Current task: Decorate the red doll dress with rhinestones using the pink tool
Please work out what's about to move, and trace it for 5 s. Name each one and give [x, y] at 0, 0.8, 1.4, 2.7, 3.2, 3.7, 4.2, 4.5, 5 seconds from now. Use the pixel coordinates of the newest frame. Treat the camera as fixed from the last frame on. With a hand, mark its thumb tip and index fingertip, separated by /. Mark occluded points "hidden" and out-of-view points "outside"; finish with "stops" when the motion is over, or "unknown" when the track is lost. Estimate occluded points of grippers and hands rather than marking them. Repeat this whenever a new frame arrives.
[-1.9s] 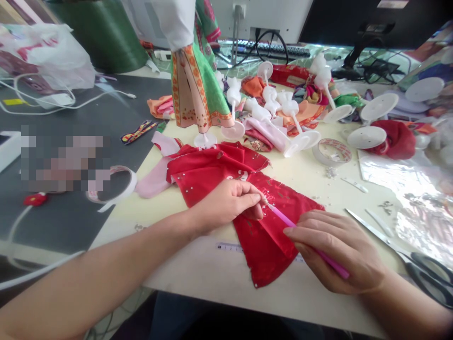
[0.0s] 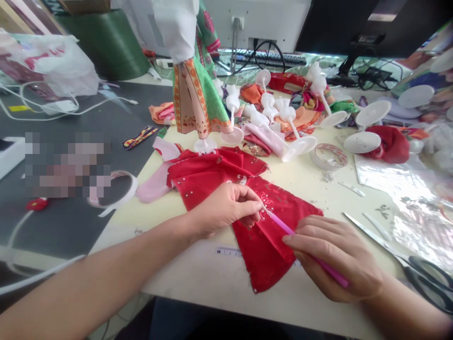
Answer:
pink pen-shaped tool: [304, 245] [282, 221] [285, 225] [283, 224] [284, 220] [284, 221] [293, 211] [290, 213] [288, 217]
small rhinestone strip: [263, 207] [266, 221] [270, 226] [268, 223] [270, 218] [271, 219] [273, 212] stops
left hand: [265, 205]/[263, 209] [275, 230]/[271, 227] [275, 231]/[271, 230] [275, 228]/[272, 228] [275, 226]/[270, 224] [271, 226]/[266, 230] [273, 211]/[270, 216] stops
right hand: [300, 246]/[284, 242] [281, 232]/[268, 218] [279, 231]/[273, 227] [278, 229]/[272, 225] [277, 224]/[272, 220] [282, 224]/[272, 224] [285, 216]/[280, 214] [283, 219]/[277, 216] [280, 221]/[276, 221]

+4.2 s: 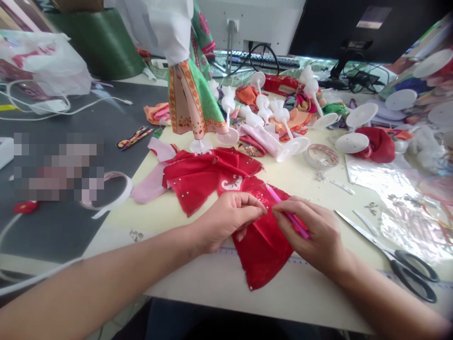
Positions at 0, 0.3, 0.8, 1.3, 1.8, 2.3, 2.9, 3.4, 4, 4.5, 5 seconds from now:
pink pen-shaped tool: [287, 210] [284, 212] [281, 216] [281, 216] [281, 215] [281, 215] [280, 214] [280, 215] [293, 206] [308, 228] [303, 227]
small rhinestone strip: [267, 211] [268, 211] [266, 214] [265, 214] [266, 213] [266, 213] [266, 213] [266, 214] [264, 207] [258, 197] [258, 198]
left hand: [267, 210]/[265, 214] [267, 211]/[266, 215] [269, 212]/[267, 216] [271, 212]/[266, 216] [272, 213]/[267, 218] [272, 214]/[266, 218] [273, 212]/[267, 217] [274, 213]/[267, 218] [265, 205]/[262, 209] [256, 196]/[256, 199] [256, 198]/[256, 200]
right hand: [279, 214]/[274, 213] [277, 217]/[271, 215] [274, 219]/[271, 219] [274, 218]/[270, 217] [275, 218]/[269, 216] [276, 218]/[270, 215] [276, 217]/[269, 216] [275, 218]/[269, 216] [286, 213]/[276, 198] [300, 229]/[296, 223] [297, 227]/[294, 222]

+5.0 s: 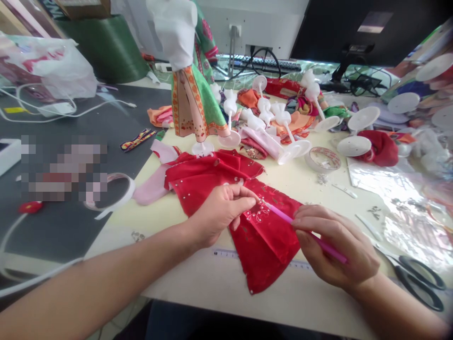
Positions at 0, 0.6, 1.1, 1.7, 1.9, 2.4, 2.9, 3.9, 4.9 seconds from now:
pink pen-shaped tool: [304, 230] [302, 231] [302, 231] [303, 230] [300, 232] [298, 233] [299, 233] [294, 234] [278, 222]
left hand: [257, 200]/[257, 203] [259, 201]/[257, 205] [259, 202]/[257, 205] [258, 202]/[256, 205] [258, 202]/[255, 205] [258, 203]/[256, 207] [259, 203]/[257, 206] [259, 202]/[256, 207] [242, 200]/[242, 204]
right hand: [299, 231]/[295, 226] [296, 232]/[294, 228] [297, 232]/[292, 227] [297, 229]/[292, 226] [294, 232]/[289, 229] [292, 232]/[288, 232] [293, 232]/[289, 232] [289, 234]/[284, 233] [276, 224]/[271, 220]

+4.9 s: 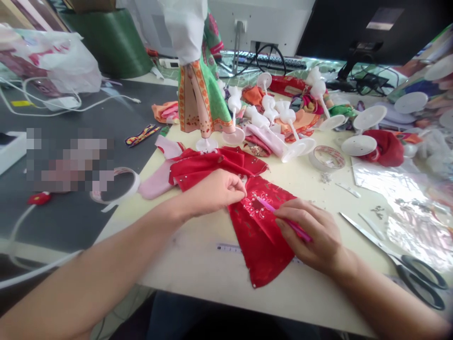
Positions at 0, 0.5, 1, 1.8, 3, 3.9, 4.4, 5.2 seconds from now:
pink pen-shaped tool: [282, 218] [274, 217] [272, 217] [270, 216] [270, 215] [273, 215] [281, 204] [263, 201]
left hand: [246, 196]/[246, 200] [239, 198]/[242, 206] [239, 200]/[242, 207] [237, 200]/[242, 208] [244, 197]/[246, 204] [243, 198]/[245, 204] [245, 196]/[244, 200] [239, 194]/[238, 200]
right hand: [280, 221]/[275, 216] [273, 222]/[268, 217] [271, 220]/[265, 217] [270, 221]/[263, 216] [270, 219]/[263, 215] [272, 219]/[265, 214] [279, 214]/[268, 205] [266, 218]/[252, 208]

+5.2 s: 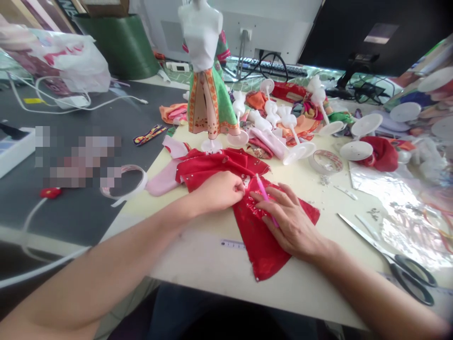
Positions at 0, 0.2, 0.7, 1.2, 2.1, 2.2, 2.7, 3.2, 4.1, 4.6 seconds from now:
pink pen-shaped tool: [266, 199] [277, 199] [308, 184] [285, 197] [276, 206] [275, 206] [270, 200] [288, 202] [271, 221] [270, 221]
red doll dress: [250, 195] [250, 195] [250, 195] [246, 196] [234, 195] [235, 195] [234, 188] [230, 189] stops
left hand: [243, 193]/[241, 199] [244, 193]/[242, 199] [244, 194]/[242, 201] [233, 180]/[231, 185] [230, 165]/[229, 167] [239, 182]/[239, 182] [233, 168]/[232, 170] [237, 165]/[235, 167] [237, 192]/[235, 195] [239, 195]/[233, 196]
right hand: [268, 216]/[256, 206] [277, 212]/[263, 204] [302, 198]/[292, 189] [282, 209]/[274, 202] [273, 221]/[264, 214] [274, 222]/[263, 215] [269, 217]/[258, 208] [284, 213]/[273, 198] [271, 226]/[261, 218] [272, 226]/[261, 218]

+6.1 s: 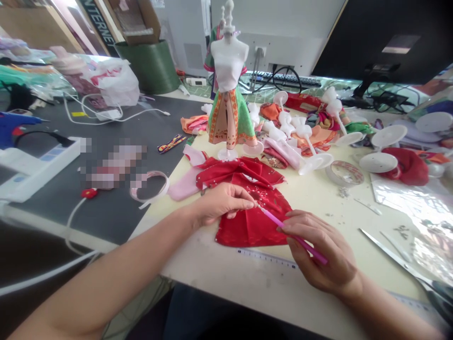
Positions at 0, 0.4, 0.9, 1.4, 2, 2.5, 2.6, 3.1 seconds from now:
pink pen-shaped tool: [292, 234] [285, 258] [281, 261] [279, 257] [280, 258] [284, 259] [285, 260] [299, 252]
left hand: [256, 205]/[254, 207] [250, 201]/[246, 206] [249, 215]/[247, 219] [244, 226]/[254, 234] [245, 230]/[256, 240] [246, 226]/[253, 233] [249, 223]/[254, 230] [252, 202]/[262, 207]
right hand: [290, 238]/[284, 230] [288, 260]/[276, 259] [285, 265]/[272, 266] [282, 262]/[270, 262] [281, 262]/[270, 262] [288, 262]/[274, 262] [287, 263]/[274, 263] [299, 257]/[288, 250]

